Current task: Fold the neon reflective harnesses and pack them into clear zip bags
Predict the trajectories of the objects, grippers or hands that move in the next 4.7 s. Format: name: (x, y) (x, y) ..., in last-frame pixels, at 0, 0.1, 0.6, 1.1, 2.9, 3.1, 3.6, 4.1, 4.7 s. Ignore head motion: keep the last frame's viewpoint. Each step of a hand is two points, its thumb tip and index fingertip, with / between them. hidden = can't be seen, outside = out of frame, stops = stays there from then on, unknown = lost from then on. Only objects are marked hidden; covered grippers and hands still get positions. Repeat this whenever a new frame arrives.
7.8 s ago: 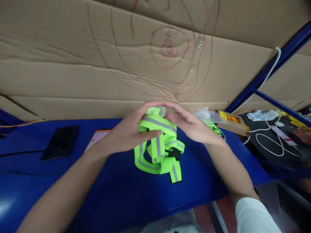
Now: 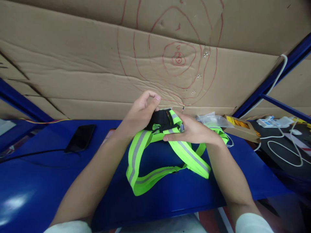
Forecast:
neon reflective harness: (165, 146) (166, 145) (178, 138) (174, 144) (175, 146) (180, 135) (174, 144) (182, 132) (174, 147)
left hand: (162, 97)/(159, 103) (162, 95)/(160, 102) (178, 119)/(177, 102) (180, 121)/(178, 118) (184, 136)/(184, 126) (186, 145)/(191, 137) unknown
right hand: (164, 139)/(158, 116) (164, 136)/(159, 127) (182, 105)/(176, 107) (174, 112)/(170, 121) (167, 121)/(171, 122) (180, 105)/(181, 117) (168, 123)/(168, 121) (184, 106)/(183, 111) (167, 138)/(163, 117)

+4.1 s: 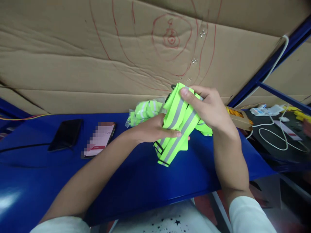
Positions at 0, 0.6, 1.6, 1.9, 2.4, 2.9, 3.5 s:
neon reflective harness: (177, 123) (168, 139) (173, 137) (172, 128) (170, 134) (174, 128) (172, 124)
right hand: (179, 93)/(178, 100) (160, 130)/(155, 107) (165, 120)/(161, 98) (170, 137)/(158, 106) (167, 121)/(163, 104) (168, 115)/(166, 105) (167, 119)/(170, 115)

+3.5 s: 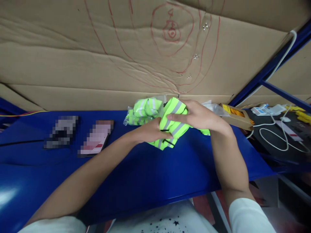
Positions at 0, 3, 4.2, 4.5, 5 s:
neon reflective harness: (171, 123) (158, 106) (166, 109) (208, 117) (226, 117)
left hand: (177, 141)/(179, 132) (166, 125)/(155, 91) (169, 131)/(163, 86) (183, 108)/(190, 101) (197, 116)/(194, 118)

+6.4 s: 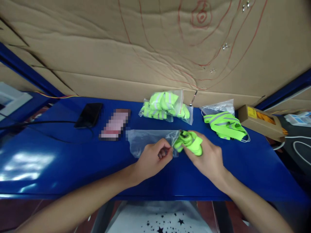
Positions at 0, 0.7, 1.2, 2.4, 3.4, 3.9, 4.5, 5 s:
neon reflective harness: (189, 142) (180, 156) (181, 165) (178, 159) (191, 153) (187, 156) (183, 162) (171, 153)
clear zip bag: (150, 142) (139, 154) (142, 157) (142, 167) (155, 167) (153, 173) (153, 170) (147, 177)
left hand: (172, 150)/(170, 153) (169, 178)/(176, 143) (176, 183)/(180, 141) (131, 128)/(129, 111) (189, 155)/(190, 127) (192, 163)/(181, 158) (192, 166)/(192, 141) (171, 157)/(172, 141)
right hand: (186, 146)/(189, 133) (176, 151)/(175, 145) (174, 157)/(175, 149) (173, 159)/(173, 146) (185, 147)/(187, 141) (187, 149)/(185, 145) (183, 149)/(187, 145) (178, 150)/(180, 136)

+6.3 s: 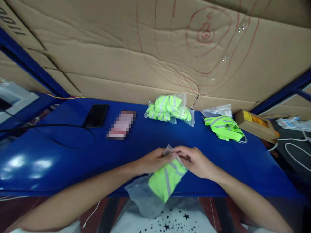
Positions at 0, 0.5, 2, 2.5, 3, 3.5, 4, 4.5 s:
neon reflective harness: (168, 178) (157, 183) (166, 164) (167, 169) (164, 163) (165, 166) (166, 168) (167, 174)
clear zip bag: (155, 184) (153, 182) (166, 159) (167, 163) (164, 158) (164, 161) (165, 164) (166, 169)
left hand: (178, 157)/(175, 165) (176, 147)/(178, 155) (171, 141)/(177, 140) (175, 143)/(179, 143) (171, 136)/(172, 138) (170, 136)/(172, 141) (172, 138)/(174, 143) (175, 146)/(180, 140)
right hand: (174, 159)/(169, 155) (175, 171)/(165, 140) (185, 144)/(189, 146) (182, 145)/(185, 148) (183, 144)/(184, 146) (182, 145)/(184, 147) (181, 147)/(182, 149) (180, 150)/(182, 151)

